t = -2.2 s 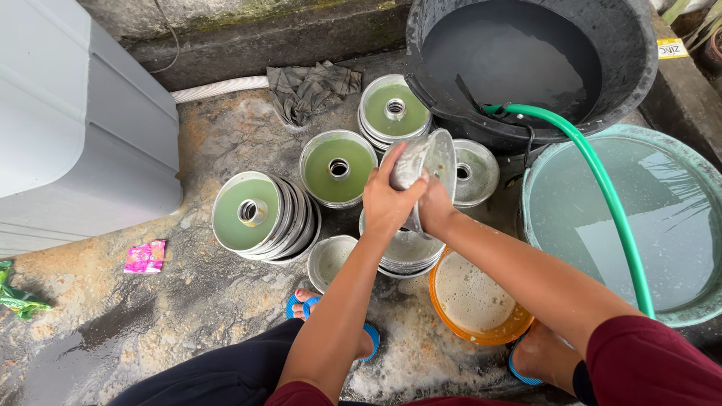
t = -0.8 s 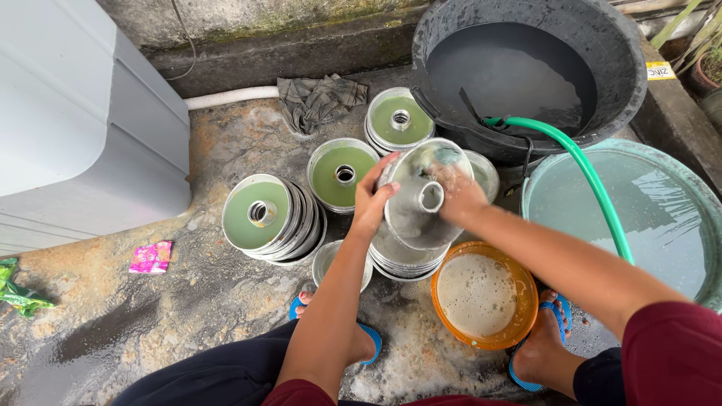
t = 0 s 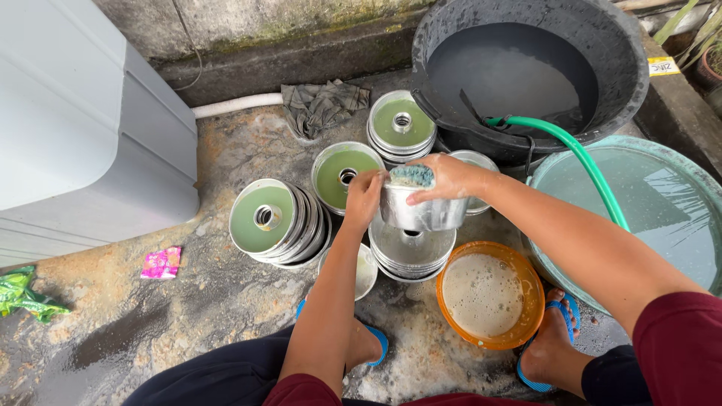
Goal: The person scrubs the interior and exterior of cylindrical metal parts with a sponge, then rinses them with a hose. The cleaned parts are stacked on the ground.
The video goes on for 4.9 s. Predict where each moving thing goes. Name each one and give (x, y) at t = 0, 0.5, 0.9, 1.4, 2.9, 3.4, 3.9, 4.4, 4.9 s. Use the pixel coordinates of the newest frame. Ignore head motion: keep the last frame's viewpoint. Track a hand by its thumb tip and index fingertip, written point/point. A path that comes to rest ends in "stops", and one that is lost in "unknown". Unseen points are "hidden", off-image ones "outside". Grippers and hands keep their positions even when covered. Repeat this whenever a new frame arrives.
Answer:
blue-green scrubbing sponge: (412, 176) (412, 167) (454, 145) (422, 156) (461, 208) (452, 176) (400, 203) (403, 199) hidden
aluminium ring cake pan: (423, 203) (410, 181) (420, 189) (393, 158) (429, 184) (415, 229) stops
aluminium ring cake pan: (346, 176) (346, 176) (346, 176) (346, 176) (346, 176) (346, 176) (353, 182) (350, 172) (353, 131)
left hand: (380, 172)/(383, 165) (402, 176)/(399, 172) (377, 154)/(386, 156) (396, 173)/(396, 163) (430, 189)/(420, 190) (402, 190)/(394, 193) (324, 177)/(315, 180) (316, 179)/(305, 175) (357, 164)/(343, 158)
right hand: (414, 205)/(407, 171) (401, 187)/(411, 179) (459, 142)/(442, 148) (404, 173)/(406, 162) (455, 182)/(439, 190) (448, 155)/(438, 160) (387, 194)/(398, 185) (387, 179)/(394, 178) (368, 138)/(368, 123)

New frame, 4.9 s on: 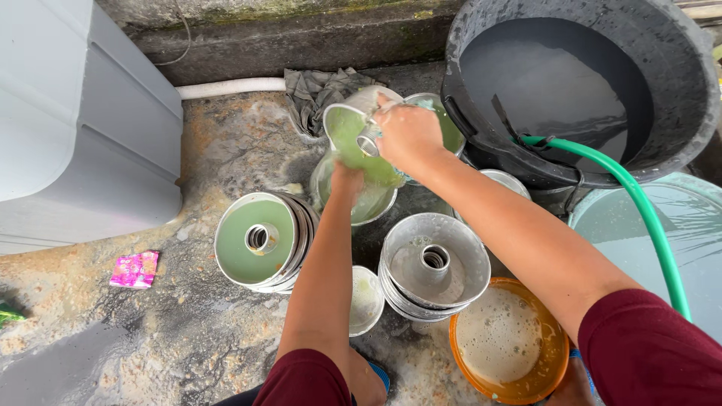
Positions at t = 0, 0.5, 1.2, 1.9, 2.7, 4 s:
blue-green scrubbing sponge: hidden hidden (469, 306) (473, 251) (413, 236) (398, 223)
aluminium ring cake pan: (368, 138) (379, 142) (469, 159) (454, 200) (433, 199) (441, 198)
left hand: (363, 164)/(347, 155) (355, 144)/(367, 135) (437, 179)/(403, 116) (424, 203)/(394, 164) (393, 193)/(378, 165) (390, 195)/(375, 167)
right hand: (381, 143)/(383, 124) (405, 165)/(408, 148) (454, 329)/(457, 282) (493, 217)/(456, 227) (412, 237)/(403, 211) (401, 236)/(401, 210)

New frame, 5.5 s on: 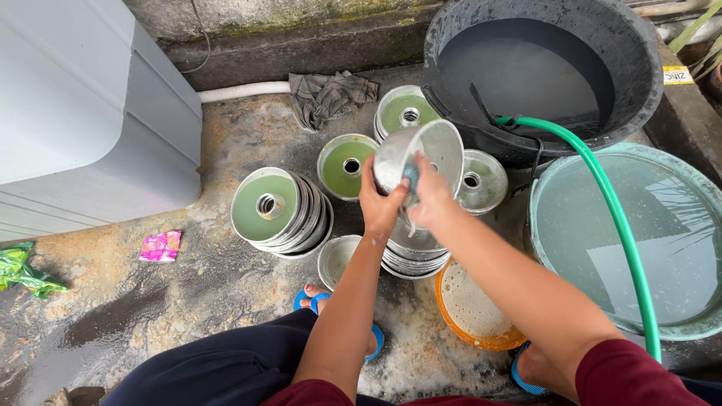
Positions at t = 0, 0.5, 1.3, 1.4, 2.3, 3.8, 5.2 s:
blue-green scrubbing sponge: (412, 180) (406, 184) (396, 189) (395, 191) (409, 203) (401, 194) (447, 130)
aluminium ring cake pan: (421, 165) (430, 168) (406, 154) (407, 155) (423, 168) (429, 164) (425, 189)
left hand: (406, 182)/(378, 154) (428, 186)/(395, 153) (380, 163)/(352, 142) (387, 170)/(359, 148) (397, 182)/(377, 149) (394, 175)/(379, 147) (397, 152)/(390, 169)
right hand: (409, 163)/(407, 168) (403, 175)/(401, 161) (404, 195)/(406, 185) (393, 184)/(391, 179) (398, 196)/(419, 183) (395, 180)/(396, 162) (420, 153)/(438, 115)

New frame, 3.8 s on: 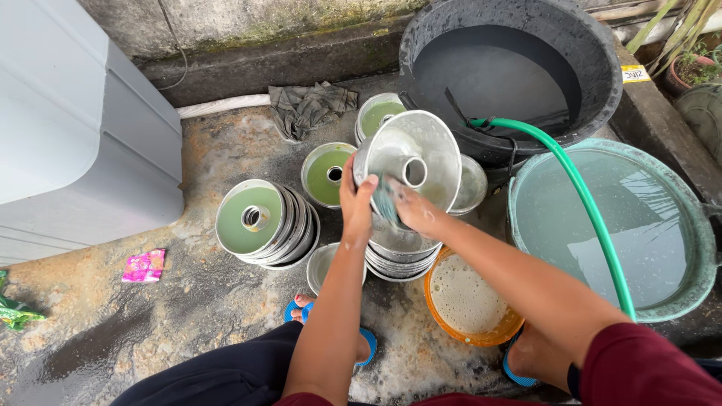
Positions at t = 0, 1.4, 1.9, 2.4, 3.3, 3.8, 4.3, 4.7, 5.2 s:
blue-green scrubbing sponge: (386, 200) (425, 135) (422, 147) (442, 158) (445, 210) (467, 170) (367, 156) (372, 167) (377, 180)
aluminium ring cake pan: (411, 168) (408, 192) (416, 197) (390, 158) (422, 184) (405, 215) (405, 223) stops
left hand: (378, 181)/(361, 155) (379, 158)/(373, 175) (409, 171)/(409, 175) (373, 164)/(357, 153) (433, 187)/(421, 158) (448, 238)/(443, 214) (341, 203)/(335, 207) (347, 215)/(331, 220) (352, 221)/(339, 235)
right hand: (378, 185)/(379, 169) (401, 158)/(416, 121) (416, 118)/(416, 128) (428, 159)/(438, 148) (419, 170)/(406, 177) (457, 151)/(453, 156) (361, 167)/(368, 145) (352, 177)/(362, 150) (370, 163)/(371, 160)

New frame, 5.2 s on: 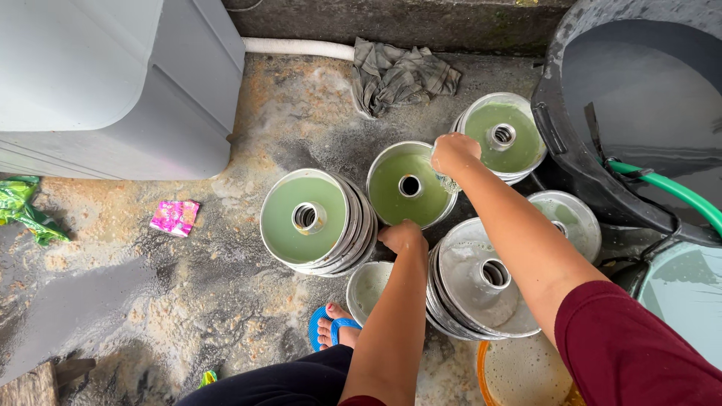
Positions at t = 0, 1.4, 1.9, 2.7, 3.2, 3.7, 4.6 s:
blue-green scrubbing sponge: (444, 178) (573, 311) (467, 336) (467, 173) (461, 203) (448, 227) (465, 237)
aluminium ring cake pan: (411, 185) (540, 168) (575, 203) (528, 199) (545, 199) (514, 204) (513, 217)
left hand: (403, 218)/(383, 228) (488, 147)/(474, 109) (531, 238)/(507, 142) (475, 200)/(456, 148) (471, 190)/(458, 136) (460, 169)/(444, 131) (465, 173)/(452, 141)
right hand: (442, 157)/(444, 153) (558, 277)/(550, 283) (456, 315)/(461, 300) (443, 200)/(451, 178) (448, 214)/(461, 174) (460, 231)/(449, 204) (462, 256)/(457, 217)

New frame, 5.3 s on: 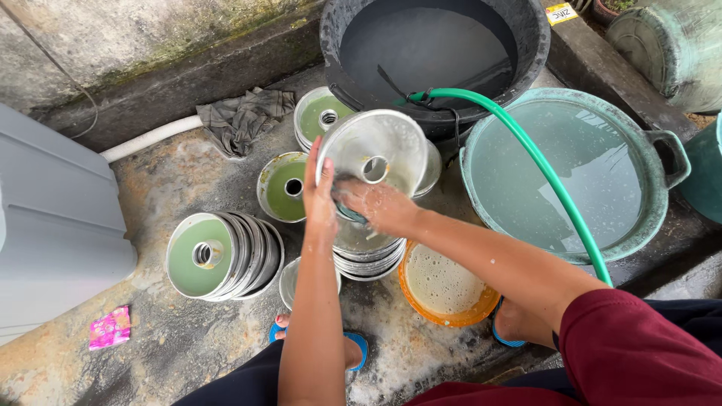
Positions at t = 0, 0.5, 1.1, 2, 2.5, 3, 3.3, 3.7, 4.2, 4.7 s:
blue-green scrubbing sponge: (351, 208) (356, 199) hidden hidden hidden (349, 132) (368, 189) (371, 196) (386, 158) hidden
aluminium ring cake pan: (373, 166) (358, 160) (382, 174) (373, 171) (348, 143) (365, 154) (353, 157) (376, 160) (382, 189) (380, 157)
left hand: (332, 160)/(318, 140) (327, 160)/(304, 140) (337, 171)/(334, 145) (362, 166)/(338, 138) (355, 163)/(312, 133) (345, 171)/(321, 136) (311, 163)/(303, 137) (360, 171)/(338, 141) (346, 182)/(345, 153) (345, 178)/(325, 147)
right hand: (363, 208)/(342, 191) (363, 208)/(340, 194) (380, 154)/(344, 152) (354, 163)/(350, 150) (375, 157)/(377, 173) (344, 158)/(339, 158) (396, 178)/(392, 165) (354, 172)/(362, 162) (413, 201)/(377, 185) (348, 165)/(346, 158)

